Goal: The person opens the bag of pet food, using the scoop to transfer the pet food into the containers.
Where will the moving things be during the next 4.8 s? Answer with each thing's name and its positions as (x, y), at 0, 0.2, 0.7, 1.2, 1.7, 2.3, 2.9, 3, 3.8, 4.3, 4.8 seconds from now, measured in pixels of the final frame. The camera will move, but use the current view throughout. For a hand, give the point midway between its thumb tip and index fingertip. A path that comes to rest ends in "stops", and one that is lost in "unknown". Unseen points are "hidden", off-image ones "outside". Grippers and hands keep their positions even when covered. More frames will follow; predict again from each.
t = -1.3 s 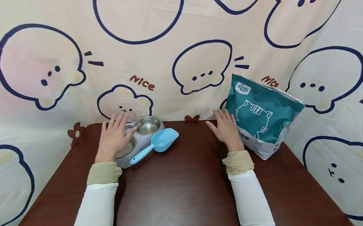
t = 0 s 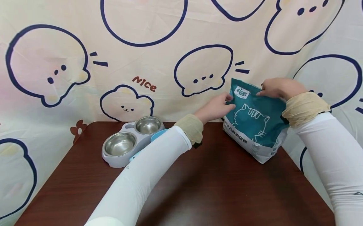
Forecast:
teal and white pet food bag: (256, 121) (257, 121) (242, 126) (228, 127) stops
left hand: (229, 102) (237, 102) (237, 100) (224, 95) (233, 98) (235, 103) (233, 104) (235, 105) (234, 104) (232, 105) (229, 107)
right hand: (257, 92) (257, 94) (238, 96) (223, 95) (227, 96) (228, 97) (231, 100) (231, 100) (231, 100) (232, 103) (239, 104)

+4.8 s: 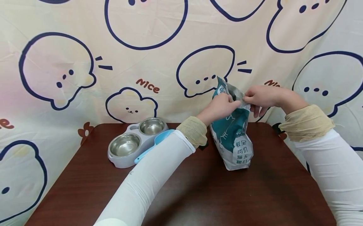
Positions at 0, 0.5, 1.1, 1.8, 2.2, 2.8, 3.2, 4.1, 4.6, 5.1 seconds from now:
teal and white pet food bag: (231, 127) (231, 127) (230, 126) (230, 126) (230, 126) (230, 125) (229, 125) (229, 125) (241, 122) (241, 123)
left hand: (230, 107) (229, 107) (225, 96) (218, 99) (215, 97) (208, 98) (203, 98) (204, 101) (220, 108) (214, 121)
right hand: (240, 104) (242, 103) (230, 93) (235, 92) (238, 92) (243, 91) (249, 91) (246, 98) (260, 90) (250, 95)

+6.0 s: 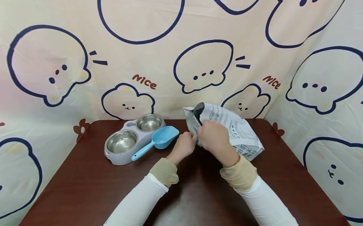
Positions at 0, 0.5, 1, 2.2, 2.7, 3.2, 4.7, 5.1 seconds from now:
teal and white pet food bag: (227, 128) (239, 128) (232, 126) (229, 129) stops
left hand: (191, 138) (208, 137) (201, 137) (202, 146) (201, 146) (183, 131) (148, 149) (147, 153)
right hand: (200, 133) (212, 128) (234, 127) (233, 134) (232, 135) stops

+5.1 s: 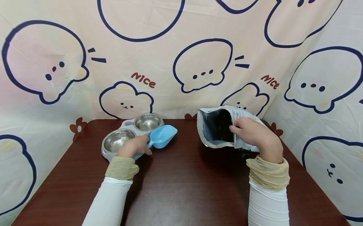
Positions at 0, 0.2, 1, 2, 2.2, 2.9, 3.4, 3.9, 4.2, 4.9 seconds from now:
light blue plastic scoop: (158, 139) (158, 139) (158, 139) (169, 124) (175, 125) (200, 125) (204, 124) (210, 127) (212, 128) (214, 126)
left hand: (145, 152) (145, 151) (147, 144) (153, 133) (160, 133) (183, 133) (185, 132) (192, 132) (194, 131) (199, 124)

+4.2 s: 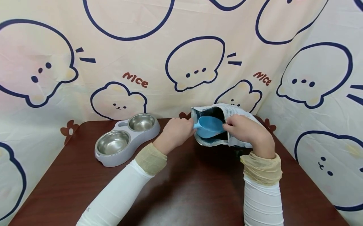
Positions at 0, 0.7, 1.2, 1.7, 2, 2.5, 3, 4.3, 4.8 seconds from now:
light blue plastic scoop: (205, 127) (208, 125) (213, 129) (213, 130) (212, 130) (211, 128) (205, 125) (171, 116) (134, 113)
left hand: (189, 130) (193, 123) (200, 128) (200, 131) (201, 132) (199, 132) (188, 132) (152, 126) (116, 121)

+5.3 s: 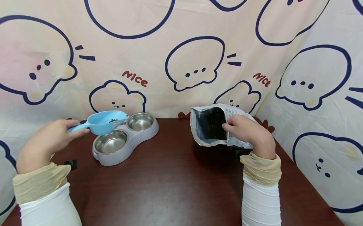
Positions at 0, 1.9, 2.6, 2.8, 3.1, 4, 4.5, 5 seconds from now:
light blue plastic scoop: (101, 124) (100, 139) (100, 135) (101, 133) (100, 132) (141, 126) (173, 126) (192, 127)
left hand: (82, 128) (79, 143) (76, 136) (76, 134) (75, 132) (121, 134) (152, 133) (170, 132)

